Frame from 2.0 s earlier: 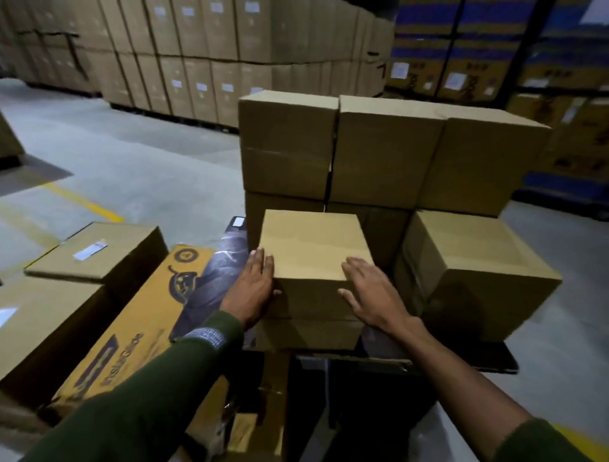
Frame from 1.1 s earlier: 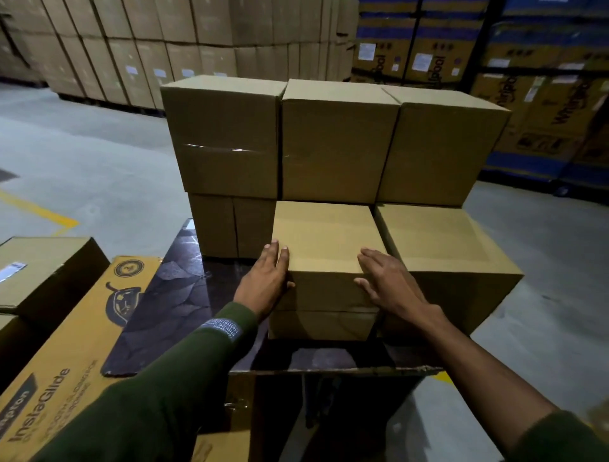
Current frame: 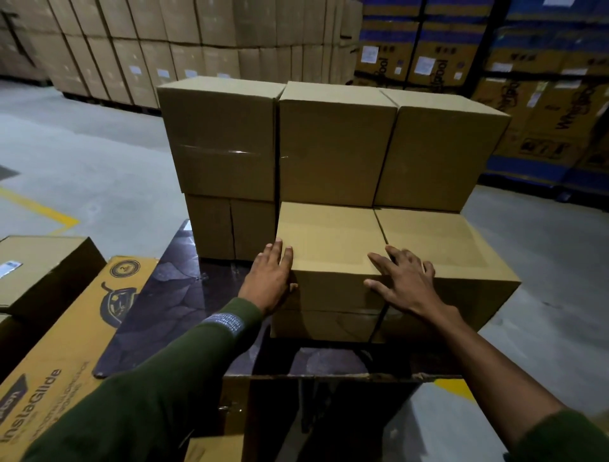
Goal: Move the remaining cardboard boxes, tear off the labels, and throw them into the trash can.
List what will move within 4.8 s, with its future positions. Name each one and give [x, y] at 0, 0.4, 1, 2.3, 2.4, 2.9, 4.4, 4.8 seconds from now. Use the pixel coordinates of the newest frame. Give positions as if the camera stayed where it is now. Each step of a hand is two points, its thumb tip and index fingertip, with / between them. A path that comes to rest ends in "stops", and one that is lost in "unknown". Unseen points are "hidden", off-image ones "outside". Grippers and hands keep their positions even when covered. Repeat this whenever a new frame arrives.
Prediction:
plain cardboard box: [330, 269] [319, 254] stops
plain cardboard box: [11, 348] [11, 348] [11, 348] outside outside outside [55, 291] [37, 277]
white barcode label: outside outside outside outside outside outside [159, 238] [156, 234]
left hand: [297, 282]/[288, 242] [270, 283]/[248, 250] [71, 336]/[45, 313] outside outside outside [137, 318]/[127, 265] [114, 277]/[117, 262]
right hand: [366, 280]/[371, 252] [337, 270]/[343, 248] [133, 307]/[142, 297] outside outside outside [181, 303]/[202, 271] [174, 242]/[187, 239]

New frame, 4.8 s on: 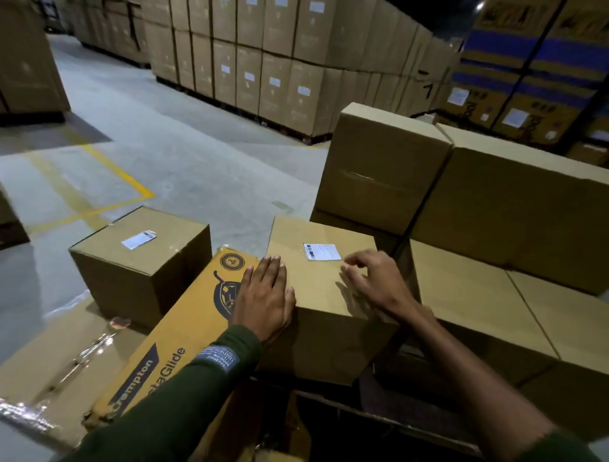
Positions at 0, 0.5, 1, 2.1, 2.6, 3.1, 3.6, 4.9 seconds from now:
plain cardboard box: [322, 295] [319, 295] [327, 298] [324, 292] [324, 290] [323, 292] [324, 295] [337, 323]
white barcode label: [323, 251] [321, 253] [324, 255] [319, 257] [310, 243] [320, 238] [347, 257] outside
left hand: [293, 287]/[280, 269] [285, 298]/[278, 278] [283, 305]/[277, 282] [286, 288]/[279, 272] [287, 288]/[279, 271] [287, 289]/[279, 272] [288, 291]/[282, 288] outside
right hand: [344, 265]/[346, 262] [323, 262]/[319, 242] [324, 266]/[323, 241] [323, 254]/[328, 265] [313, 238]/[318, 250] [323, 233]/[322, 240] [351, 253]/[349, 262] outside

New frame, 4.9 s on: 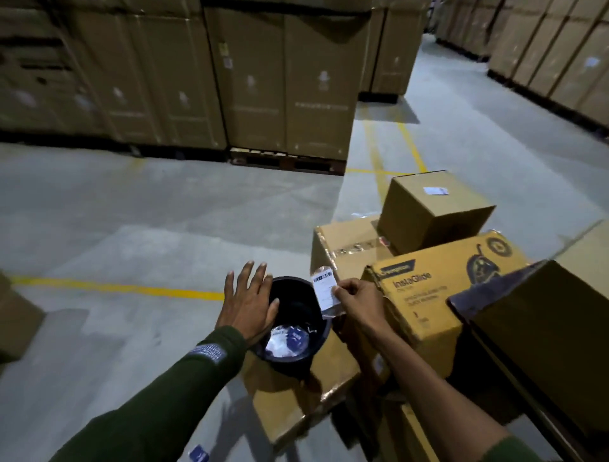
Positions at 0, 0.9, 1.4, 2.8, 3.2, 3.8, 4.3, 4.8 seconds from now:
plain cardboard box: [557, 319] [557, 319] [557, 319] outside outside hidden hidden hidden
left hand: [274, 300]/[262, 287] [444, 317]/[444, 276] [579, 319]/[594, 268] [581, 251]/outside outside unknown
right hand: [334, 290]/[332, 291] [520, 305]/[511, 305] outside outside outside unknown

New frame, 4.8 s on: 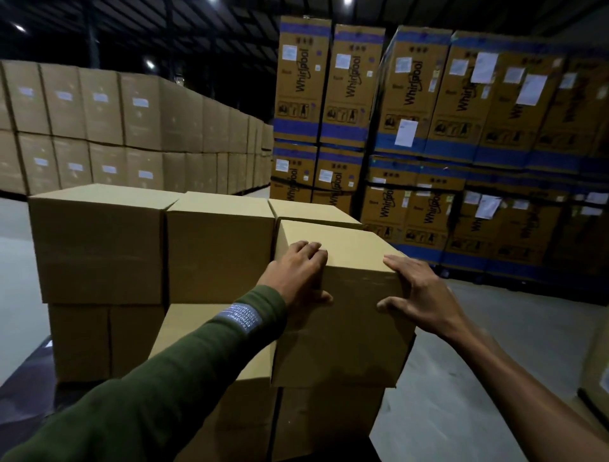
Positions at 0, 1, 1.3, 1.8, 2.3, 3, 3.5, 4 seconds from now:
plain cardboard box: [343, 300] [324, 291] [322, 292] [327, 286] stops
left hand: [330, 297]/[325, 244] [336, 286]/[327, 242] [339, 284]/[327, 236] [319, 300]/[292, 254] [139, 401]/[106, 354] unknown
right hand: [377, 304]/[386, 255] [382, 287]/[386, 246] [384, 285]/[388, 247] [353, 294]/[361, 262] [191, 378]/[191, 343] outside outside outside

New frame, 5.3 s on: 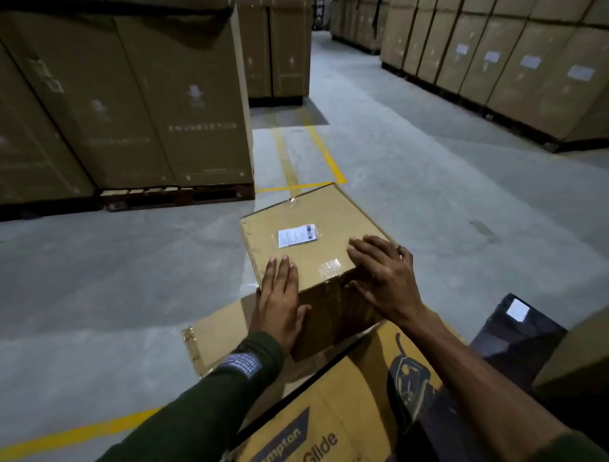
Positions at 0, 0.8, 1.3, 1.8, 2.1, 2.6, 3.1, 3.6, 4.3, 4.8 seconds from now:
taped cardboard box: [319, 262] outside outside outside outside outside outside outside outside outside
white barcode label: [297, 235] outside outside outside outside outside outside outside outside outside
left hand: [307, 302]/[291, 259] outside outside outside outside outside outside outside outside outside
right hand: [353, 284]/[352, 247] outside outside outside outside outside outside outside outside outside

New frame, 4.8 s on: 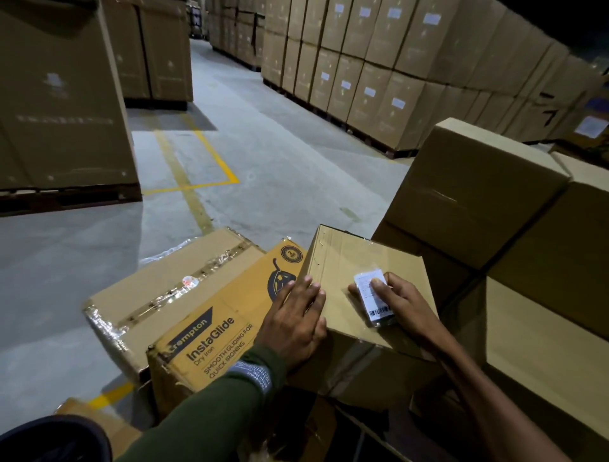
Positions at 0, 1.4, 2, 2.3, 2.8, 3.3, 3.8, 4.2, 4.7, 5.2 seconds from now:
taped cardboard box: [364, 314] [369, 320] [360, 342] [360, 342] [360, 342] [360, 342] [360, 342] [382, 333] [396, 311] [398, 302]
white barcode label: [375, 295] [369, 292] [346, 285] [188, 323] outside hidden hidden hidden hidden hidden
left hand: [322, 310]/[317, 291] [322, 312]/[317, 297] [275, 314]/[276, 283] [114, 357]/[115, 326] outside [60, 440]/[52, 396] [303, 338]/[300, 294] [329, 327]/[328, 282] [344, 292]/[357, 261] [358, 287]/[370, 258]
right hand: [372, 280]/[365, 287] [365, 275]/[364, 286] [350, 279]/[344, 278] [192, 311]/[187, 316] outside/[1, 461] [124, 387]/[122, 385] [363, 308]/[358, 307] [394, 352]/[405, 314] [413, 342]/[428, 310] [429, 339]/[440, 306]

